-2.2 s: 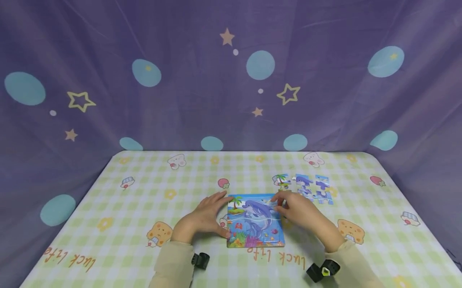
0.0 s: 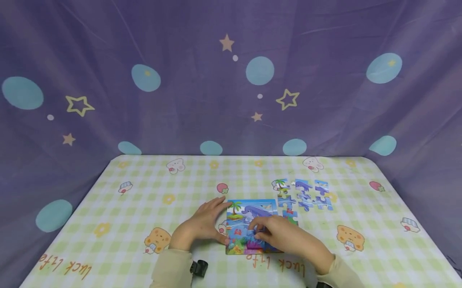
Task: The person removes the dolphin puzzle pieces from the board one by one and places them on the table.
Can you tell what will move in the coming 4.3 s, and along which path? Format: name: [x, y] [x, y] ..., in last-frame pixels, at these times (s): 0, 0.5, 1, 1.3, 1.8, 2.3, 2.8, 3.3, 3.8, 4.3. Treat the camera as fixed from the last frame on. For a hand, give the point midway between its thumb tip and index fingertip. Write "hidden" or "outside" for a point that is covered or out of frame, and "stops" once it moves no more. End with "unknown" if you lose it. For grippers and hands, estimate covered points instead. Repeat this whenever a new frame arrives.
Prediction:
puzzle piece with pink coral: [254, 238] [273, 222] [291, 212] [298, 211] [309, 213] [313, 216] stops
right hand: [247, 235] [268, 214] [286, 205] [293, 204] [300, 208] [302, 212] [303, 211] [300, 209] [291, 210] [279, 217]

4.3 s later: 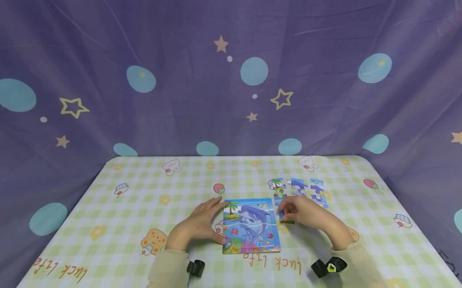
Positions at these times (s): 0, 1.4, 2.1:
right hand: [275, 215] [261, 234] [262, 231]

